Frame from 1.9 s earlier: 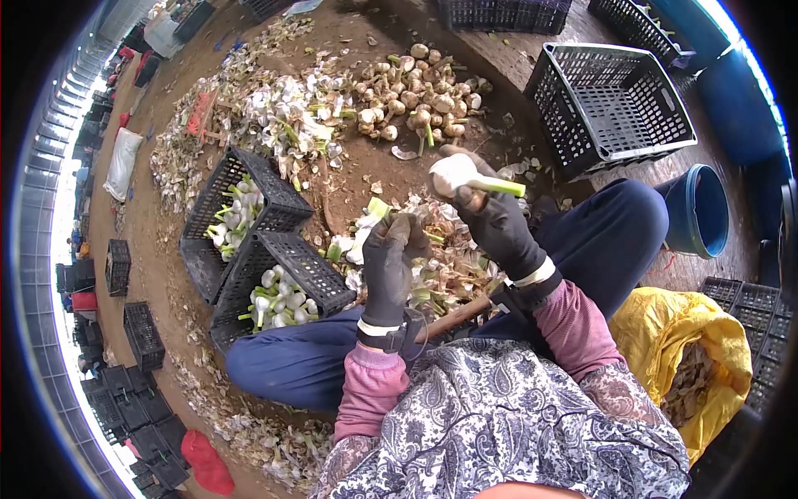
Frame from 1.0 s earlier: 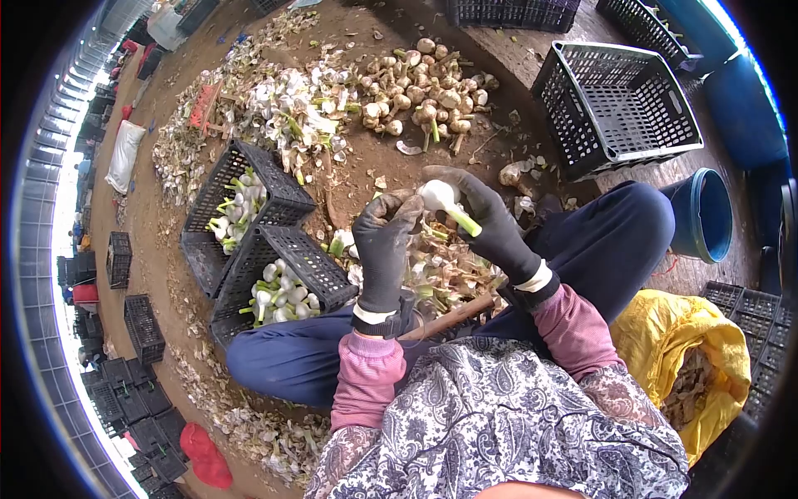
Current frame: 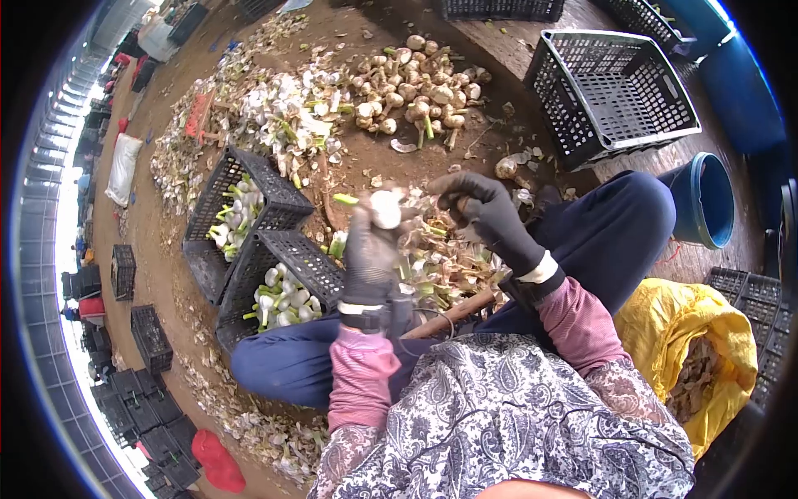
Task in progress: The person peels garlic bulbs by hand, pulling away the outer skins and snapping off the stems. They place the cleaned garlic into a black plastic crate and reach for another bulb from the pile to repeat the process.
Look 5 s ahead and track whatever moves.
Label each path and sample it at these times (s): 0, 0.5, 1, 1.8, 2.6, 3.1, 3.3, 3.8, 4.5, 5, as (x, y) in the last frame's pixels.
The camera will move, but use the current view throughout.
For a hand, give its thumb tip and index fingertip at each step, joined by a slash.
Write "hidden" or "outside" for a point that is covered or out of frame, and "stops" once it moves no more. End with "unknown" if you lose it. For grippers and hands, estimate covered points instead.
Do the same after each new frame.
white garlic bulb with short green stem: (384, 208) (319, 166) (403, 166) hidden hidden hidden hidden hidden hidden hidden
large garlic bulb with thick stem: (506, 167) (506, 167) (506, 167) hidden (420, 206) (397, 215) (389, 220) (368, 224) (337, 238) (332, 233)
left hand: (357, 199)/(385, 190) (303, 157)/(319, 145) (391, 151)/(410, 147) (509, 181)/(511, 157) (437, 226)/(402, 174) (407, 247)/(356, 203) (395, 260)/(356, 211) (384, 255)/(330, 210) (347, 268)/(308, 229) (286, 251)/(317, 229)
right hand: (463, 215)/(434, 190) (467, 212)/(461, 168) (466, 210)/(465, 202) (486, 228)/(482, 209) (445, 200)/(434, 194) (414, 218)/(418, 215) (405, 226)/(406, 215) (367, 227)/(360, 213) (344, 242)/(330, 225) (352, 242)/(338, 226)

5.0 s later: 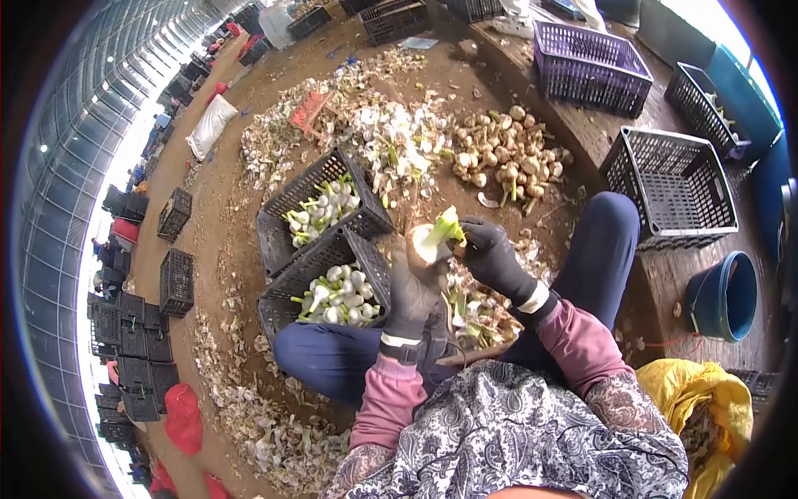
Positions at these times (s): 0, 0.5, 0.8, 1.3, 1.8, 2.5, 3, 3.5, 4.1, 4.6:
large garlic bulb with thick stem: (426, 243) (453, 251) (455, 263) (468, 243) (477, 242) (506, 214) (480, 235) (530, 195) (492, 221) (486, 231)
left hand: (398, 236)/(429, 229) (440, 249)/(456, 247) (426, 251)/(459, 236) (457, 247)/(446, 226) (460, 252)/(456, 232) (423, 234)/(436, 233) (461, 235)/(459, 229) (470, 253)/(469, 253) (463, 240)/(466, 237) (464, 241)/(467, 249)
right hand: (452, 248)/(447, 231) (483, 225)/(474, 228) (488, 244)/(484, 230) (476, 262)/(466, 219) (479, 263)/(477, 211) (496, 238)/(508, 189) (478, 256)/(480, 208) (543, 199)/(520, 181) (482, 238)/(496, 194) (482, 246)/(484, 207)

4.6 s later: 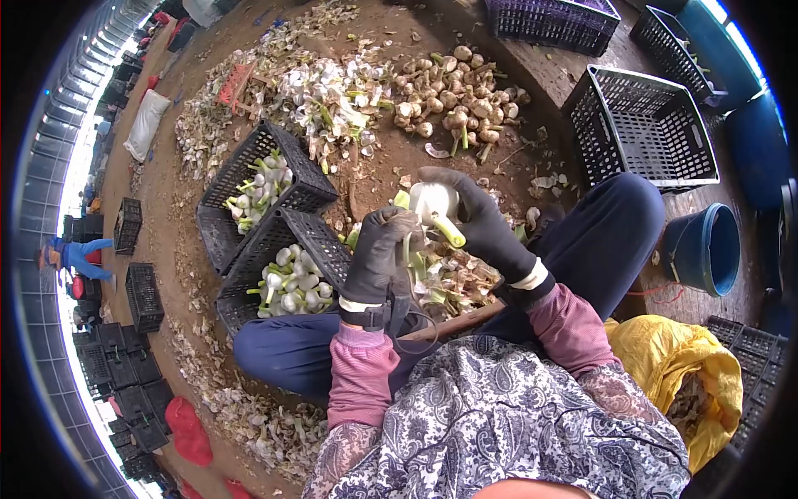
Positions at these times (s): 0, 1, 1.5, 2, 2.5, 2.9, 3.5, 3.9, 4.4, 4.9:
large garlic bulb with thick stem: (433, 201) (428, 198) (439, 188) (426, 209) (427, 227) (400, 218) (404, 209) (378, 211) (379, 217) hidden
left hand: (406, 219)/(412, 226) (417, 207)/(404, 191) (401, 208)/(407, 206) (396, 218)/(393, 183) (443, 258)/(415, 201) (421, 233)/(391, 210) (408, 218)/(401, 199) (352, 214)/(384, 191) (362, 213)/(378, 206) (359, 176)/(370, 172)
right hand: (429, 223)/(425, 175) (433, 227)/(429, 167) (469, 203)/(438, 174) (446, 211)/(416, 210) (440, 215)/(423, 206) (427, 224)/(425, 192) (421, 245)/(419, 227) (436, 233)/(434, 244) (443, 226)/(434, 219) (461, 216)/(451, 203)

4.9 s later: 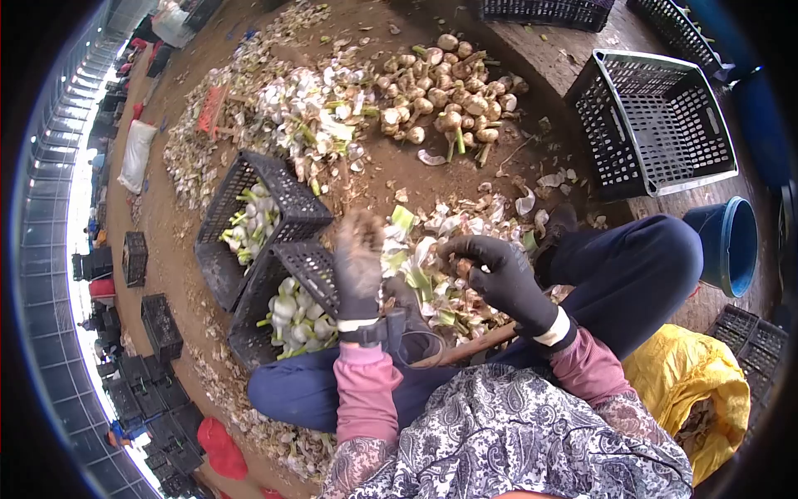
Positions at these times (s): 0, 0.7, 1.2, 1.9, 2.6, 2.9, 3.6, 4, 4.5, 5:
garlic bulb with long green stem: (450, 121) (437, 152) (427, 242) (396, 291) (392, 286) (380, 290) (402, 286) (408, 281) (446, 235) (416, 257)
left hand: (343, 221)/(355, 211) (454, 151)/(457, 152) (437, 264)/(426, 250) (414, 313)/(363, 286) (406, 314)/(383, 270) (364, 292)/(384, 272) (380, 301)/(381, 262) (404, 296)/(387, 279) (401, 290)/(409, 285) (407, 278)/(407, 278)
right hand: (459, 267)/(445, 254) (502, 230)/(492, 208) (441, 263)/(437, 233) (408, 279)/(400, 277) (422, 280)/(419, 270) (416, 296)/(402, 291) (412, 318)/(396, 266) (417, 302)/(396, 260) (455, 271)/(432, 222) (419, 287)/(413, 232)

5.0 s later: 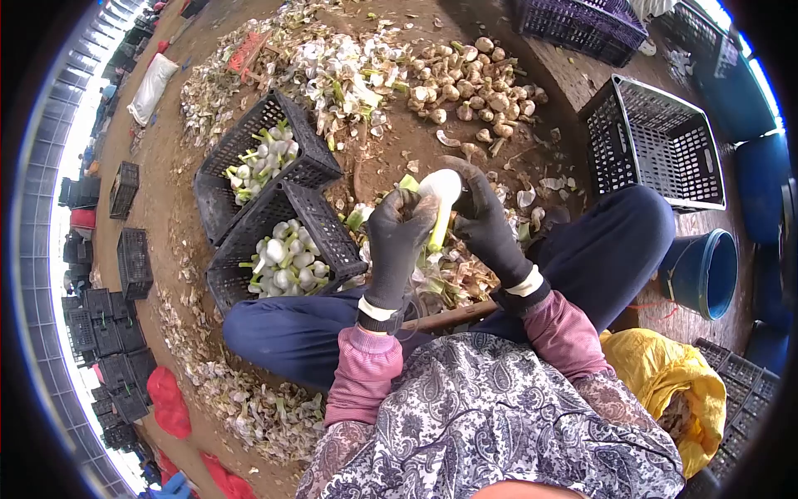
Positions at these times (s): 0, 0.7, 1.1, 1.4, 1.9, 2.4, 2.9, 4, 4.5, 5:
garlic bulb with long green stem: (441, 188) (420, 199) (393, 214) hidden hidden hidden hidden hidden hidden hidden
small garlic bulb with thin stem: (469, 150) (469, 150) (469, 150) (469, 150) (467, 168) (464, 197) (406, 212) (431, 215) (430, 206) (441, 211)
left hand: (431, 202)/(430, 204) (401, 204)/(402, 188) (371, 202)/(390, 196) (337, 220)/(323, 201) (474, 162)/(477, 148) (461, 188)/(461, 186) (425, 227)/(406, 193) (441, 231)/(422, 196) (404, 200)/(434, 192) (424, 182)/(464, 179)
right hand: (436, 218)/(445, 163) (432, 216)/(431, 174) (444, 212)/(433, 198) (456, 240)/(449, 218) (501, 207)/(500, 176) (485, 206)/(492, 172) (441, 203)/(430, 191) (448, 203)/(432, 199) (459, 207)/(459, 201) (477, 183)/(464, 187)

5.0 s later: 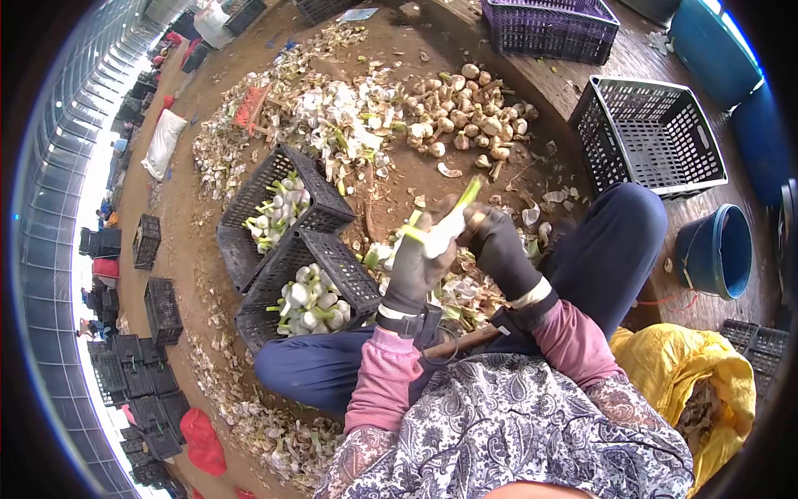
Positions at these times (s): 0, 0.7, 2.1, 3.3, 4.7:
small garlic bulb with thin stem: (435, 243) (448, 219) (462, 206) (463, 205) hidden
left hand: (417, 220)/(454, 211) (428, 227)/(423, 217) (451, 263)/(448, 251) (455, 260)/(439, 224) (487, 170)/(487, 154)
right hand: (468, 212)/(457, 218) (447, 236)/(445, 204) (462, 229)/(460, 195) (463, 217)/(461, 190) (505, 198)/(502, 192)

